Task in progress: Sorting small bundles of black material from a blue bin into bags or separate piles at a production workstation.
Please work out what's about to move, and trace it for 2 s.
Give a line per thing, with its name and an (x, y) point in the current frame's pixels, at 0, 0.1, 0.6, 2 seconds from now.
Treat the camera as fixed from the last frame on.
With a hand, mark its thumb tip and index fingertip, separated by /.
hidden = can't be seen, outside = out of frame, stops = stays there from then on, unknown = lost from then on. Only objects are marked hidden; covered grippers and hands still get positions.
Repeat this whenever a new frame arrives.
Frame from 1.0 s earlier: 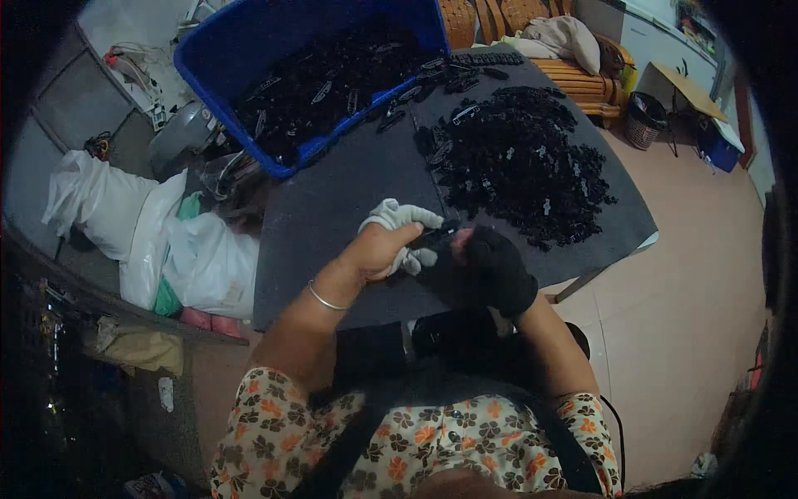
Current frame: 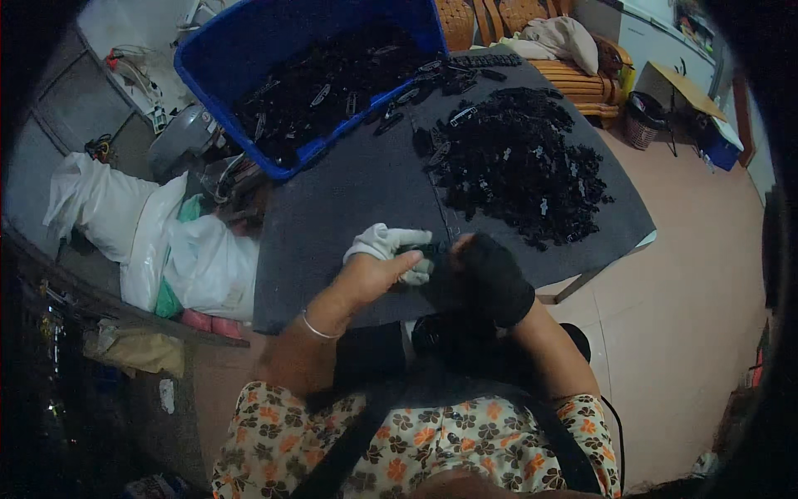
black hair clip: (429, 249) (426, 249) (429, 262) (412, 142)
black hair clip: hidden hidden (404, 236) (410, 216)
left hand: (420, 254)/(427, 241) (427, 256)/(431, 234) (428, 268)/(433, 253) (406, 224)/(413, 205)
right hand: (447, 278)/(443, 260) (454, 255)/(455, 245) (444, 260)/(453, 245) (485, 227)/(483, 219)

